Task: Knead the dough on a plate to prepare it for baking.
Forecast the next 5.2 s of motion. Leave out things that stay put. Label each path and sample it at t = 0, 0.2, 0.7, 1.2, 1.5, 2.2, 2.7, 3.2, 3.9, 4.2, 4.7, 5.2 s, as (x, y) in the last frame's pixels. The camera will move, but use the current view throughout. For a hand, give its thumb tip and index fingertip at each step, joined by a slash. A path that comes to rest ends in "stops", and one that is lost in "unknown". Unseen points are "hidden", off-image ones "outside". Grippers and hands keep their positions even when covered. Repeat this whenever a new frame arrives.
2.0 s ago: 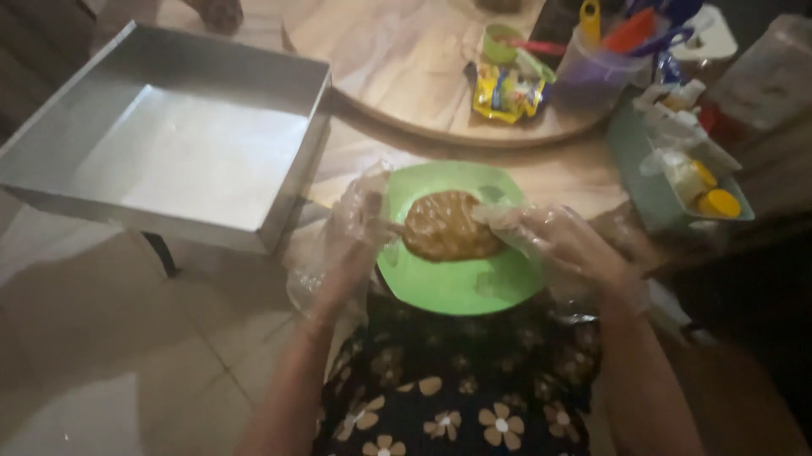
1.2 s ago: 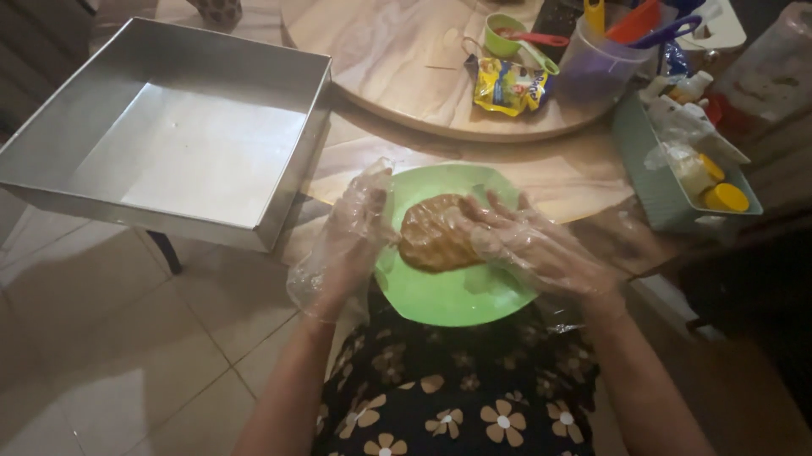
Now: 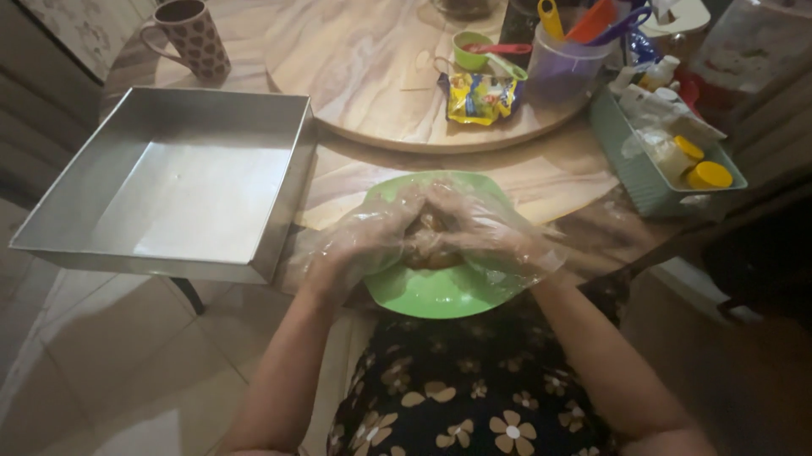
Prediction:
brown dough: (433, 241) (431, 241) (435, 231) (439, 232) (445, 245) (434, 217) (440, 220) (434, 216) (431, 226) (436, 237) (427, 234) (427, 240)
green plastic plate: (440, 244) (440, 244) (440, 244) (440, 244) (440, 244) (440, 244) (440, 244) (440, 244) (440, 244) (440, 244) (426, 247) (416, 253)
left hand: (421, 251)/(422, 198) (441, 230)/(433, 218) (431, 158)/(437, 206) (465, 221)/(452, 165) (417, 226)/(426, 179) (408, 247)/(414, 245) (420, 246)/(419, 227) (412, 257)/(410, 255) (414, 224)/(419, 208) (416, 212)/(414, 209) (417, 276)/(377, 213) (405, 273)/(372, 212)
right hand: (416, 255)/(401, 202) (417, 250)/(396, 204) (433, 208)/(414, 191) (415, 226)/(427, 199) (451, 207)/(446, 210) (470, 206)/(460, 190) (507, 252)/(496, 227) (493, 221)/(481, 206) (442, 240)/(433, 198) (473, 200)/(457, 214) (393, 194)/(410, 210) (396, 202)/(393, 198)

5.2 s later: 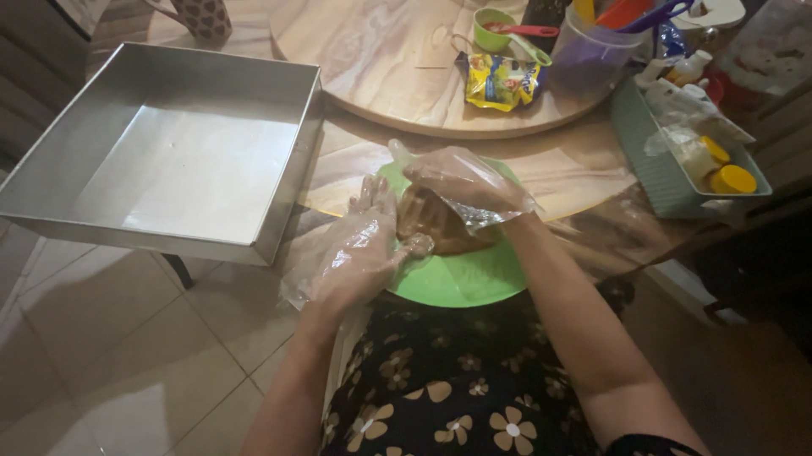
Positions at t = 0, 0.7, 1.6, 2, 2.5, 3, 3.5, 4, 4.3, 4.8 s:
brown dough: (444, 220) (461, 233) (469, 236) (486, 183) (459, 227) (443, 246) (439, 242) (476, 205) (471, 221) (464, 216)
green plastic plate: (453, 233) (464, 238) (476, 240) (475, 232) (469, 234) (463, 237) (461, 231) (469, 232) stops
left hand: (423, 254)/(389, 187) (420, 231)/(402, 199) (411, 228)/(385, 192) (391, 232)/(392, 196) (373, 233)/(391, 196) (375, 238)/(388, 194) (375, 231)/(393, 190) (392, 241)/(396, 202) (390, 235)/(393, 196) (420, 236)/(408, 178)
right hand: (415, 178)/(410, 174) (418, 226)/(410, 209) (450, 217)/(434, 184) (488, 158)/(482, 131) (458, 228)/(445, 201) (461, 235)/(454, 198) (420, 200)/(422, 166) (463, 202)/(468, 177) (469, 218)/(473, 199) (504, 228)/(502, 193)

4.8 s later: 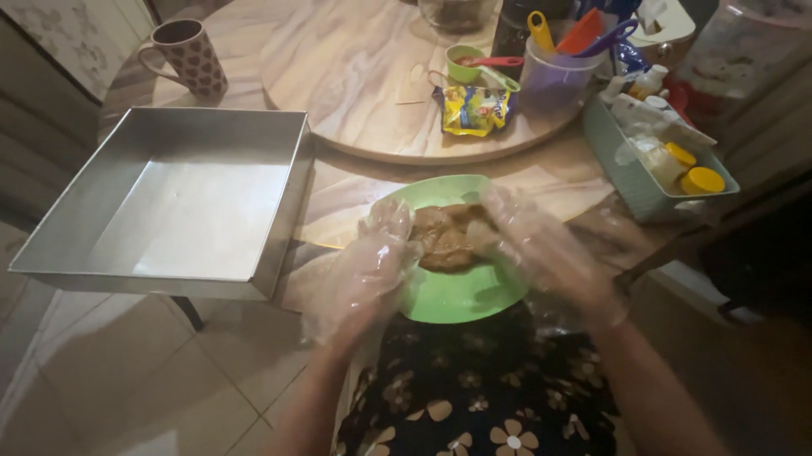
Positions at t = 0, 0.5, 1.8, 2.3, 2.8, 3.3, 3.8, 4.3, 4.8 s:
brown dough: (448, 237) (453, 233) (448, 228) (442, 235) (439, 236) (434, 241) (443, 233) (438, 235) (445, 253)
left hand: (409, 259)/(395, 206) (448, 265)/(420, 216) (402, 238)/(386, 236) (411, 232)/(396, 210) (407, 237)/(385, 223) (390, 241)/(384, 209) (408, 233)/(390, 227) (417, 250)/(403, 216) (441, 271)/(419, 215)
right hand: (485, 245)/(480, 213) (475, 228)/(461, 215) (464, 272)/(449, 260) (445, 287)/(420, 241) (415, 262)/(392, 238) (412, 230)/(409, 226) (412, 291)/(405, 243) (436, 294)/(420, 263) (496, 299)/(476, 264)

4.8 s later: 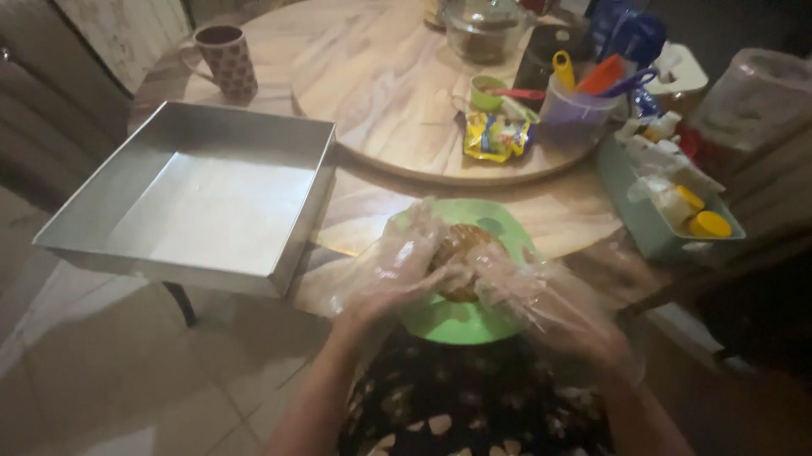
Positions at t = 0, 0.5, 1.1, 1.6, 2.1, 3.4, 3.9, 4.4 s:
brown dough: (463, 261) (479, 253) (473, 261) (456, 260) (460, 261) (483, 254) (511, 163) (458, 248)
green plastic plate: (462, 270) (462, 270) (462, 270) (462, 270) (462, 270) (473, 265) (462, 251) (459, 251)
left hand: (459, 277)/(440, 222) (498, 290)/(459, 214) (479, 304)/(459, 227) (470, 358)/(458, 271) (412, 320)/(454, 274) (402, 318)/(428, 247) (433, 313)/(447, 276) (429, 308)/(441, 286)
right hand: (508, 310)/(490, 275) (526, 290)/(508, 274) (511, 272)/(494, 249) (433, 194)/(443, 214) (442, 218)/(434, 221) (486, 223)/(465, 206) (514, 118)/(518, 113) (539, 191)/(495, 199)

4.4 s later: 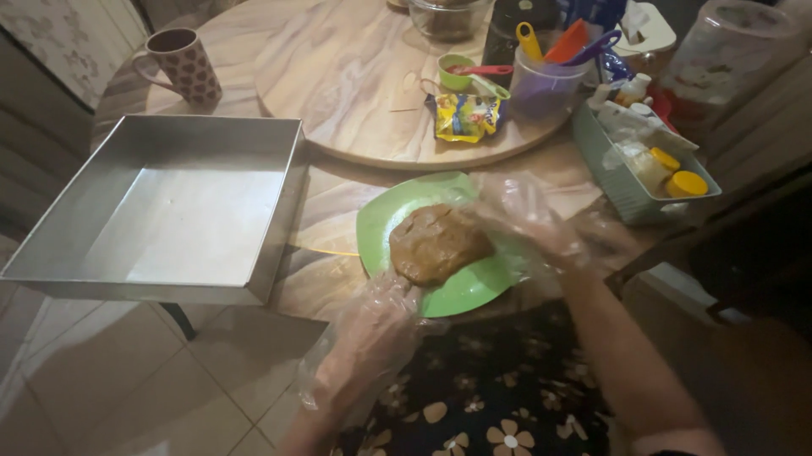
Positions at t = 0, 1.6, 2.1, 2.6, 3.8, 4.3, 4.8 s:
brown dough: (439, 243) (434, 246) (435, 248) (439, 245) (442, 245) (435, 243) (422, 249)
left hand: (415, 307)/(425, 283) (439, 294)/(414, 233) (444, 293)/(420, 227) (382, 250)/(393, 259) (384, 288)/(351, 264) (392, 279)/(383, 256) (379, 284)/(369, 253)
right hand: (513, 177)/(470, 191) (478, 222)/(453, 219) (463, 225)/(446, 204) (473, 271)/(454, 237) (484, 277)/(468, 267) (432, 287)/(405, 268) (422, 249)/(416, 241)

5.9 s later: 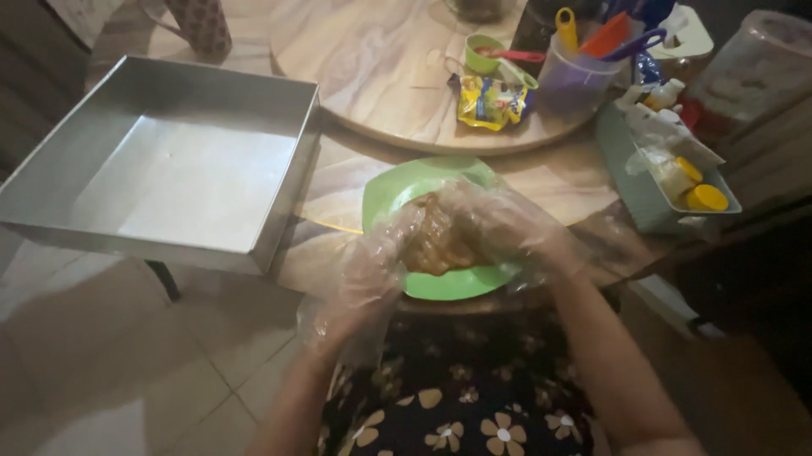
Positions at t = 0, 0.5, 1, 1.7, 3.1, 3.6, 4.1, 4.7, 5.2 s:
brown dough: (447, 233) (449, 229) (449, 229) (451, 228) (454, 233) (451, 240) (444, 246) (448, 254) (454, 261)
left hand: (392, 263)/(387, 238) (366, 279)/(364, 256) (391, 273)/(391, 244) (407, 277)/(415, 240) (430, 283)/(467, 265) (375, 230)/(366, 212) (385, 235)/(396, 215) (356, 238)/(359, 221) (388, 251)/(385, 220)
right hand: (479, 233)/(462, 210) (484, 252)/(464, 219) (482, 257)/(448, 235) (505, 285)/(470, 255) (511, 196)/(480, 213) (437, 178)/(449, 203) (412, 188)/(430, 203) (422, 256)/(404, 232) (540, 253)/(438, 261)

